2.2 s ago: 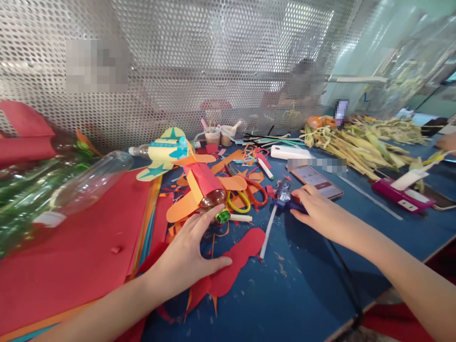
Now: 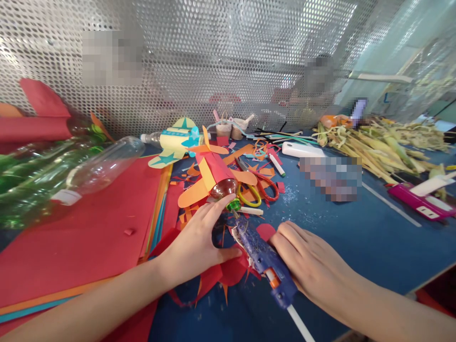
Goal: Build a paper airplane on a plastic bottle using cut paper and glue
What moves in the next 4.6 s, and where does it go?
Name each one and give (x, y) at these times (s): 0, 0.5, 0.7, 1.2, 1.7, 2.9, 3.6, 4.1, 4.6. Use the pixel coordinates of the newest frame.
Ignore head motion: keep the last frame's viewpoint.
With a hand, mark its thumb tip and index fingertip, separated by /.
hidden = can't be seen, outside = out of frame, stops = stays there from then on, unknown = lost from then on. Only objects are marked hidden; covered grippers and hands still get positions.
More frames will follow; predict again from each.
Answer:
red paper propeller: (239, 262) (239, 262) (239, 262) (239, 262) (241, 260) (245, 256) stops
blue hot glue gun: (265, 261) (265, 262) (263, 262) (264, 263) (267, 265) (276, 257) (275, 257) (312, 261) (297, 252)
orange paper square: hidden hidden hidden hidden hidden hidden hidden (279, 269) (273, 261)
right hand: (285, 261)/(277, 262) (284, 259)/(279, 262) (284, 260)/(276, 262) (283, 259)/(277, 264) (285, 261)/(281, 268) (278, 250)/(286, 261) (278, 254)/(288, 263) (313, 280)/(301, 257) (294, 270)/(319, 292)

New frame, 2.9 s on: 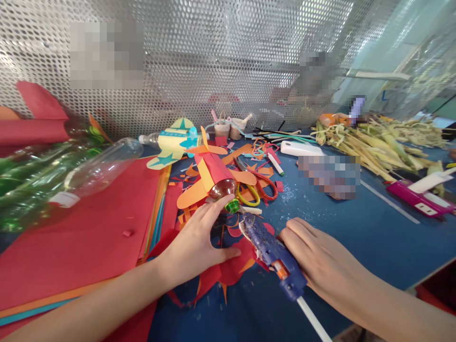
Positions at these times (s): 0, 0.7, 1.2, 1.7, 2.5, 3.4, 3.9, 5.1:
red paper propeller: (244, 256) (244, 256) (246, 251) (244, 253) (242, 255) (246, 251) (247, 249) (232, 233)
blue hot glue gun: (274, 256) (273, 256) (310, 259) (295, 251) (285, 237) (318, 230) (296, 192) (296, 192)
orange paper square: hidden hidden (278, 268) (272, 260) (282, 272) stops
left hand: (237, 244)/(234, 197) (236, 244)/(233, 196) (236, 246)/(232, 195) (237, 248)/(233, 197) (236, 246)/(233, 196) (236, 246)/(233, 197) (233, 242)/(230, 194) (205, 209)/(220, 189)
right hand: (276, 249)/(285, 260) (277, 253)/(286, 262) (311, 278)/(300, 255) (293, 269)/(318, 290) (285, 254)/(312, 273) (307, 243)/(316, 249) (282, 240)/(276, 230) (249, 211)/(247, 214)

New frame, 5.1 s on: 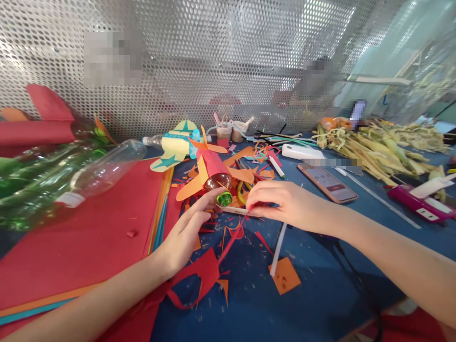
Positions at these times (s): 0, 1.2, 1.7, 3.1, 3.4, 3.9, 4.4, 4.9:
red and orange bottle airplane: (214, 170) (215, 173) (215, 174) (220, 177) (221, 178) (225, 179) (222, 173) (219, 159)
red paper propeller: (234, 235) (224, 212) (227, 210) (232, 214) (230, 217) (231, 222) (232, 214) (227, 209)
left hand: (208, 211)/(223, 191) (229, 216)/(228, 196) (223, 211)/(227, 197) (223, 223)/(232, 199) (230, 223)/(231, 203) (230, 226)/(237, 208) (224, 217)/(226, 200) (214, 212)/(215, 195)
right hand: (252, 213)/(249, 217) (236, 204)/(243, 208) (233, 210)/(240, 206) (241, 215)/(239, 206) (236, 221)/(238, 209) (242, 209)/(239, 213) (262, 177)/(262, 183) (269, 177)/(272, 184)

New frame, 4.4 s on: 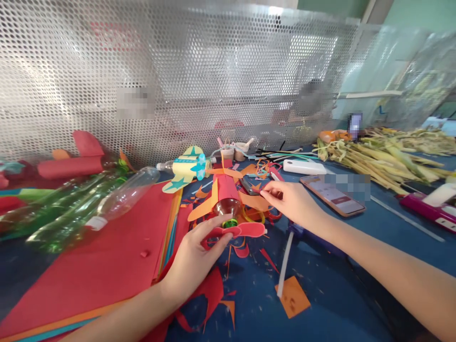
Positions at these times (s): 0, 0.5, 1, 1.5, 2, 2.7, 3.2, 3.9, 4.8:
red and orange bottle airplane: (225, 192) (222, 180) (223, 178) (228, 178) (229, 184) (218, 187) (225, 181) (257, 186) (244, 185)
red paper propeller: (236, 231) (230, 226) (233, 228) (239, 237) hidden hidden (245, 233) (243, 255) (245, 248)
left hand: (229, 234)/(230, 218) (219, 229)/(219, 213) (220, 232)/(223, 217) (223, 243)/(231, 229) (242, 266)/(252, 238) (238, 261)/(250, 231) (229, 242)/(237, 231) (237, 253)/(234, 224) (233, 248)/(233, 230)
right hand: (263, 193)/(264, 199) (271, 193)/(276, 199) (270, 184)/(272, 197) (247, 227)/(248, 236) (242, 235)/(228, 230) (245, 224)/(236, 223) (248, 214)/(241, 216) (242, 243)/(229, 229) (240, 229)/(229, 218)

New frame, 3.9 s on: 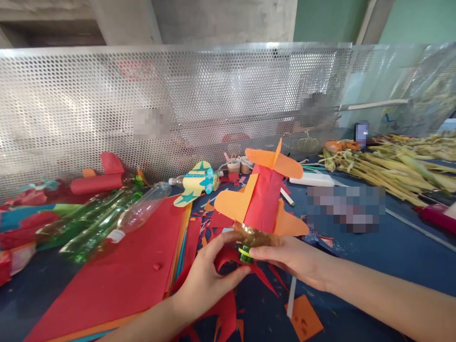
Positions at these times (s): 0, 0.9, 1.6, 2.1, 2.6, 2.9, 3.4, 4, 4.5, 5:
red and orange bottle airplane: (262, 199) (250, 199) (255, 211) (236, 211) (228, 209) (228, 210) (229, 215) (227, 205) stops
blue hot glue gun: (313, 239) (313, 239) (313, 239) (317, 241) (310, 219) (312, 224) stops
white pen: (264, 237) (264, 237) (264, 237) (264, 237) (264, 237) (264, 237) (265, 225) (243, 217) (262, 265) (256, 248)
left hand: (246, 267)/(242, 237) (242, 261)/(241, 243) (220, 236)/(217, 233) (205, 226)/(205, 224) (198, 218)/(199, 217) (204, 223)/(204, 210) (208, 231)/(210, 213) (218, 248)/(225, 227) (243, 289)/(249, 299) (244, 294)/(241, 275)
right hand: (249, 255)/(237, 241) (248, 242)/(237, 231) (278, 242)/(271, 245) (326, 256)/(319, 238) (322, 230)/(312, 220) (284, 238)/(280, 232) (278, 229)/(279, 231) (265, 221)/(265, 224) (254, 290)/(261, 281) (257, 265)/(263, 267)

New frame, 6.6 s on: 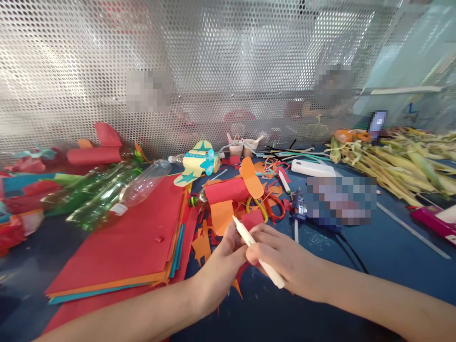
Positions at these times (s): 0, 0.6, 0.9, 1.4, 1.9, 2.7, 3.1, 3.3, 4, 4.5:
red and orange bottle airplane: (227, 191) (227, 191) (227, 191) (226, 201) stops
white pen: (259, 252) (289, 150) (288, 165) (262, 229) (251, 220) (242, 222) (242, 225) (245, 224) (249, 231) (247, 233)
red paper scrap with oval hole: (251, 222) (272, 159) (276, 163) (281, 170) stops
left hand: (260, 248)/(253, 234) (212, 238)/(228, 227) (206, 233)/(222, 227) (226, 244)/(225, 248) (228, 254)/(225, 245) (229, 260)/(226, 244) (229, 260)/(225, 245) (228, 259)/(226, 243) (228, 260)/(225, 247) (227, 262)/(224, 247)
right hand: (255, 258)/(255, 273) (279, 157)/(284, 157) (272, 174)/(279, 175) (241, 228)/(244, 230) (235, 217)/(238, 224) (228, 223)/(233, 224) (228, 227)/(232, 229) (232, 225)/(236, 227) (236, 231)/(240, 233) (233, 235)/(238, 236)

